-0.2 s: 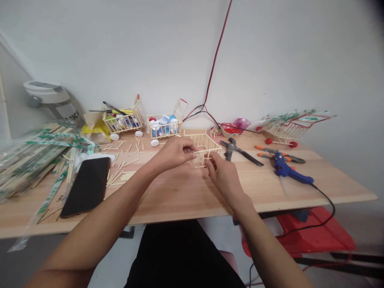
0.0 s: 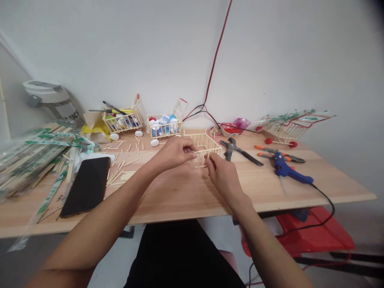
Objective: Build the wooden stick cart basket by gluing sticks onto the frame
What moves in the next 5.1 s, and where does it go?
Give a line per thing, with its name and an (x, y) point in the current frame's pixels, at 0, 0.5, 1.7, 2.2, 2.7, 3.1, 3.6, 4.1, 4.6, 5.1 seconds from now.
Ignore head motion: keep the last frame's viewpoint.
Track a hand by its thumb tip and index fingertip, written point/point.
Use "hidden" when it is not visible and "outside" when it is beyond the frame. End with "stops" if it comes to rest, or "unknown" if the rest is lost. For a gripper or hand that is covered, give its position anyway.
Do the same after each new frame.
left hand: (195, 155)/(197, 155) (194, 155)/(198, 154) (208, 149)/(207, 154) (208, 151)/(208, 156) (208, 141)/(201, 153) (195, 154)/(193, 147) (200, 171)/(191, 164) (210, 176)/(205, 173) (223, 173)/(219, 170) (225, 169)/(220, 167)
right hand: (208, 159)/(206, 164) (209, 161)/(206, 163) (213, 163)/(209, 164) (211, 162)/(208, 164) (212, 161)/(208, 164) (213, 160)/(211, 165) (213, 160)/(212, 165) stops

